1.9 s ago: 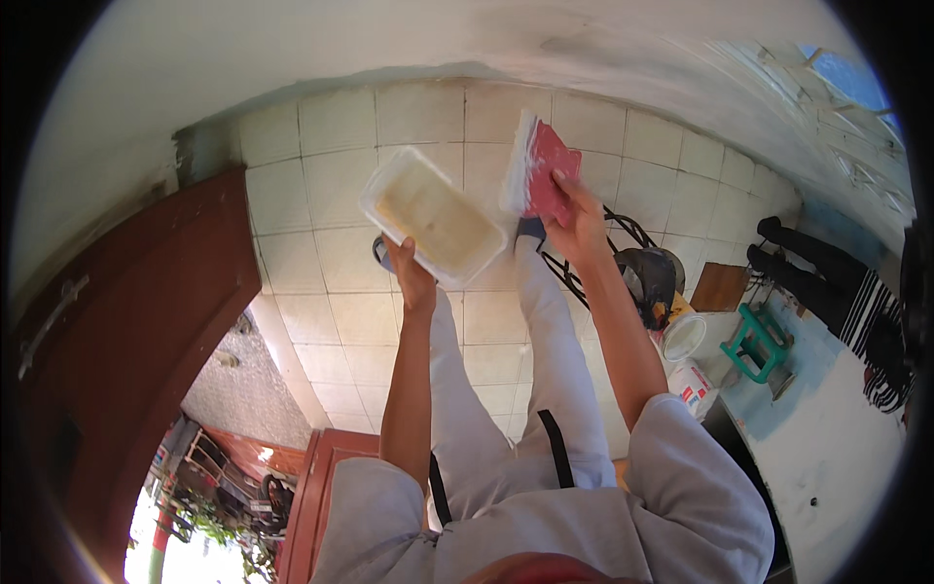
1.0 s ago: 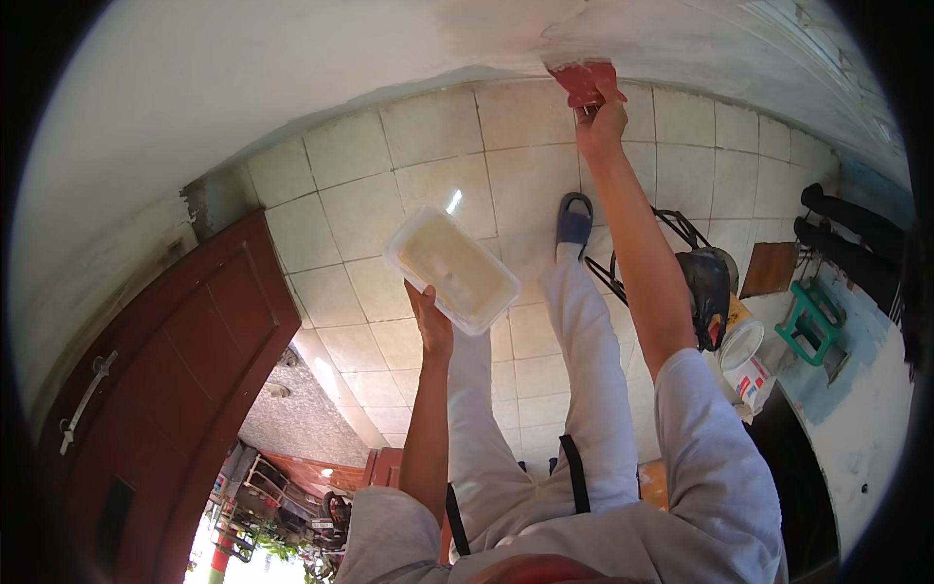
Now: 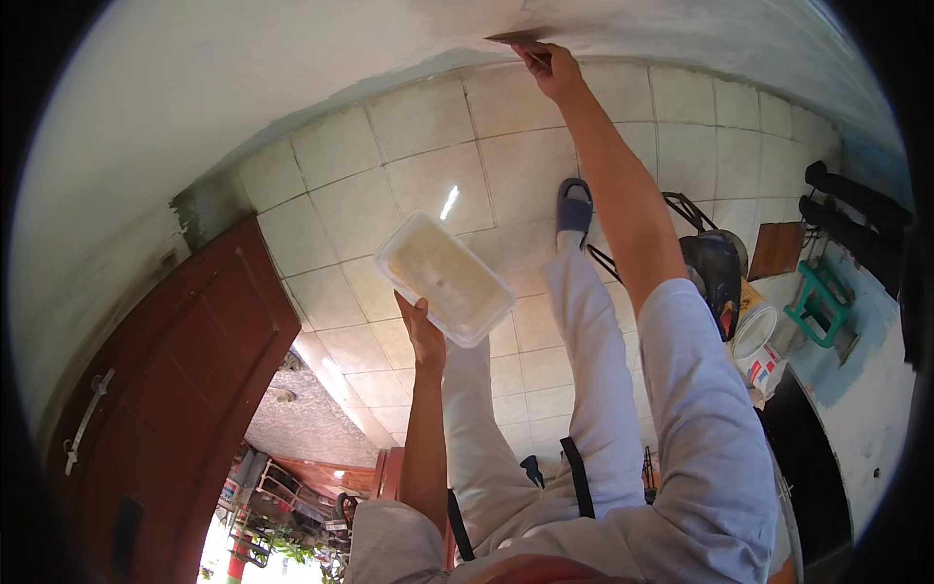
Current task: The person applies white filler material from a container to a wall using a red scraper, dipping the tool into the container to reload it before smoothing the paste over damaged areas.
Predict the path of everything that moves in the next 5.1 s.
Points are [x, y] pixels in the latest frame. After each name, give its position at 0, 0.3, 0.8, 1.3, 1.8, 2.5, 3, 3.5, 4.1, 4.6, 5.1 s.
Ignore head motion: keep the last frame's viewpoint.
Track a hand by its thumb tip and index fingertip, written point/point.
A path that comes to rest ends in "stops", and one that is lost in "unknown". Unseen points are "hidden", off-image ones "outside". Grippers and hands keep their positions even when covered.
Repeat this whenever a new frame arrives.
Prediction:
clear plastic container of filler: [445, 279] [446, 284] [443, 282] [452, 277] [432, 286] [453, 280] [429, 290] [428, 286] [379, 265] [397, 278] [415, 278]
red plastic scraper: [520, 44] [573, 58] [498, 50] [535, 55] [544, 65] [567, 62] [450, 70] [519, 40] [415, 273] [407, 264] [413, 277]
left hand: [422, 299]/[407, 273] [424, 302]/[408, 277] [422, 300]/[405, 274] [427, 298]/[406, 270] [406, 308]/[390, 280] [430, 300]/[411, 271] [405, 309]/[389, 282] [408, 305]/[387, 274] [372, 312]/[326, 255] [409, 333]/[331, 264] [421, 323]/[345, 263]
right hand: [543, 47]/[529, 44] [583, 56]/[571, 50] [497, 51]/[500, 41] [530, 54]/[529, 49] [553, 58]/[541, 55] [572, 60]/[563, 56] [461, 75]/[455, 73] [545, 44]/[531, 40] [448, 304]/[445, 264] [418, 295]/[409, 257] [425, 305]/[411, 271]

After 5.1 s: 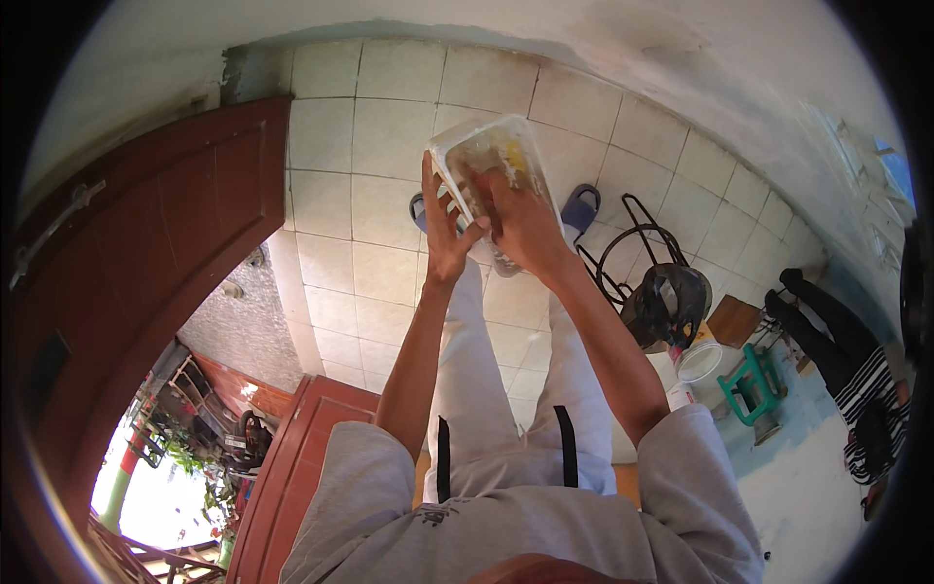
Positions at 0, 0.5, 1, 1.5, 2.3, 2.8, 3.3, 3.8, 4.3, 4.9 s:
clear plastic container of filler: [493, 190] [494, 192] [491, 197] [491, 174] [499, 197] [434, 198] [430, 191] [421, 201] stops
red plastic scraper: [487, 190] [486, 175] [479, 182] [544, 192] [620, 150] [577, 83] [597, 75] [559, 41] [595, 63] [577, 54]
left hand: [490, 223]/[428, 156] [483, 224]/[437, 160] [478, 220]/[444, 160] [475, 195]/[456, 149] [473, 206]/[473, 184] [406, 200]/[410, 186] [404, 195]/[414, 184] [394, 202]/[403, 190] stops
right hand: [486, 216]/[488, 184] [483, 199]/[485, 159] [480, 204]/[486, 177] [560, 208]/[567, 194] [636, 160]/[635, 147] [580, 83]/[580, 79] [607, 80]/[603, 76] [553, 43]/[557, 41] [581, 59]/[584, 57] [585, 57]/[576, 53]

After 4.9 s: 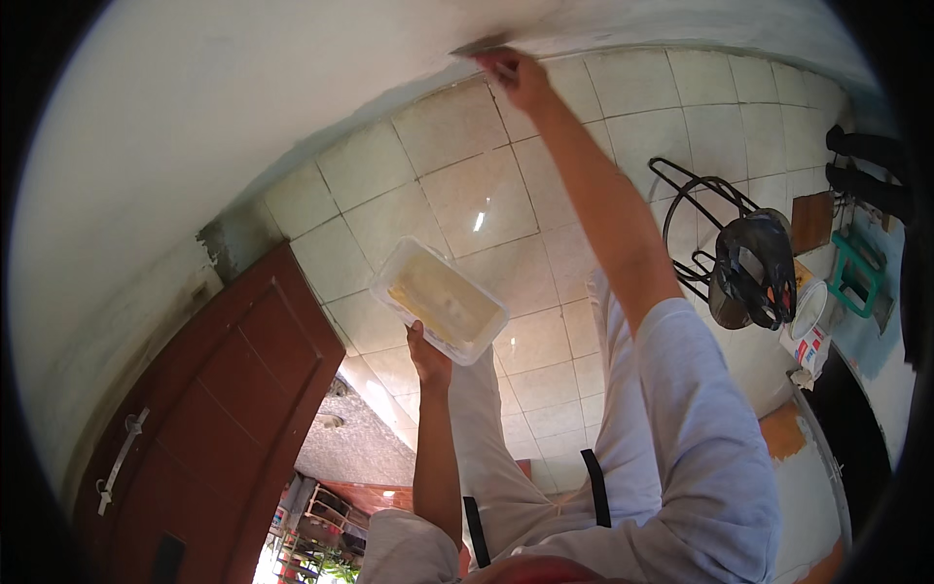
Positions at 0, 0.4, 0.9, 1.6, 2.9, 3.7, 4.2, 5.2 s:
clear plastic container of filler: [441, 301] [443, 307] [429, 316] [436, 311] [433, 323] [431, 322] [443, 315] [441, 318]
red plastic scraper: [487, 54] [551, 64] [436, 63] [540, 64] [477, 47] [435, 71] [484, 44] [437, 65]
left hand: [415, 323]/[417, 300] [419, 325]/[422, 302] [400, 338]/[408, 314] [408, 333]/[414, 310] [409, 342]/[416, 318] [403, 346]/[409, 321] [414, 338]/[420, 312] [413, 341]/[413, 315]
right hand: [497, 52]/[485, 53] [556, 64]/[552, 59] [428, 81]/[427, 81] [550, 66]/[549, 59] [511, 37]/[496, 39] [434, 77]/[436, 69] [506, 46]/[495, 41] [457, 74]/[448, 68]

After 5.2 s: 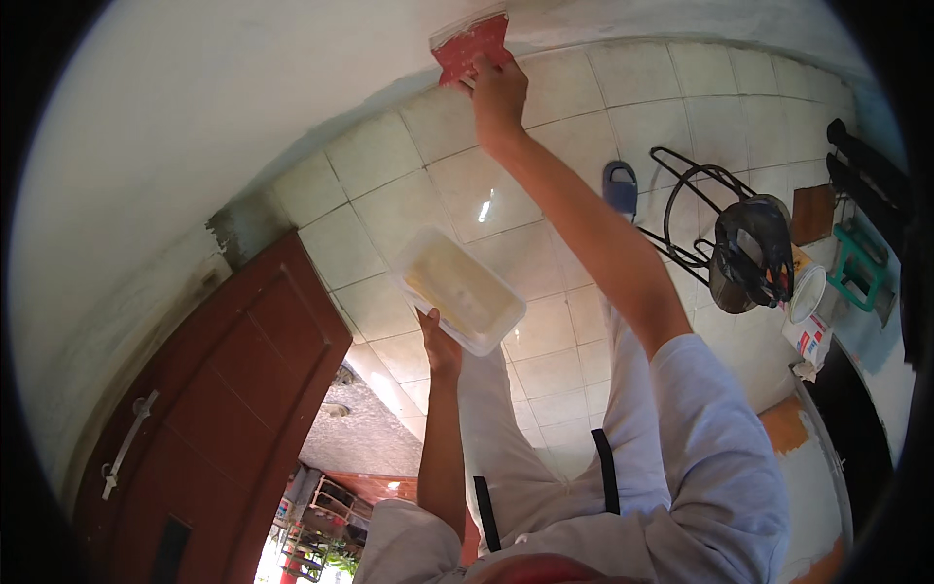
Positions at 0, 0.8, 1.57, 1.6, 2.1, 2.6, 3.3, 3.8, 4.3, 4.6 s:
clear plastic container of filler: [460, 291] [465, 281] [459, 284] [462, 283] [498, 288] [508, 292] [504, 262] [511, 250] [506, 247] [486, 259]
red plastic scraper: [470, 47] [564, 54] [488, 117] [499, 131] [498, 282] [505, 285] [590, 267] [589, 261] [579, 253] [586, 199]
left hand: [432, 310]/[431, 287] [436, 304]/[436, 280] [442, 305]/[412, 273] [445, 304]/[411, 269] [504, 349]/[416, 265] [527, 346]/[412, 275] [496, 303]/[447, 244] [496, 286]/[457, 231] [495, 284]/[446, 227] [469, 292]/[440, 254]
right hand: [489, 56]/[480, 50] [572, 52]/[566, 47] [527, 120]/[522, 124] [540, 136]/[534, 137] [517, 314]/[502, 275] [513, 298]/[510, 274] [620, 273]/[622, 232] [607, 277]/[615, 235] [597, 279]/[608, 261] [619, 209]/[611, 192]

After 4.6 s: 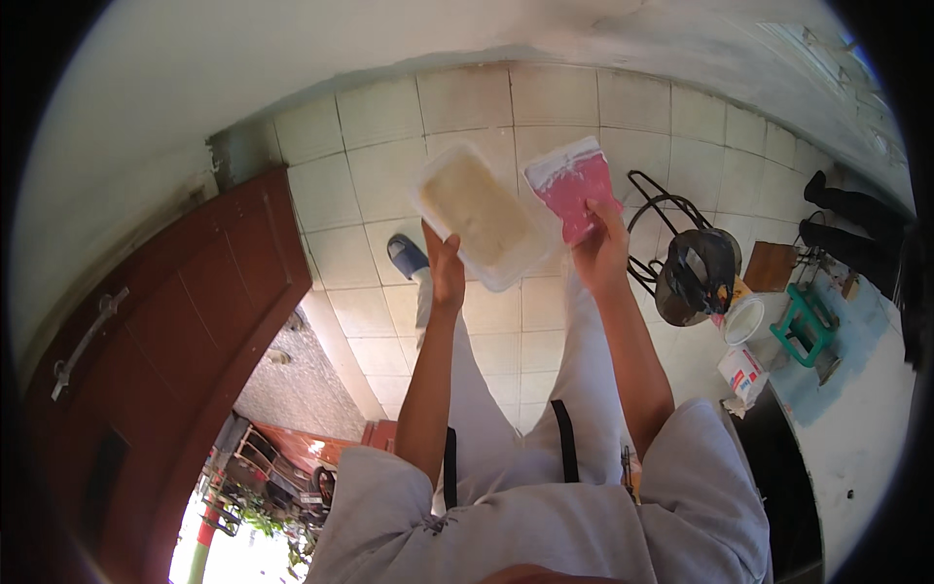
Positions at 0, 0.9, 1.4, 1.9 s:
clear plastic container of filler: [477, 216] [457, 243] [447, 250] [450, 246]
red plastic scraper: [572, 185] [572, 76] [568, 32] [546, 20]
left hand: [459, 238]/[437, 205] [431, 259]/[416, 235] stops
right hand: [596, 199]/[593, 185] [576, 69]/[572, 71] [587, 46]/[579, 40] [571, 25]/[560, 21]

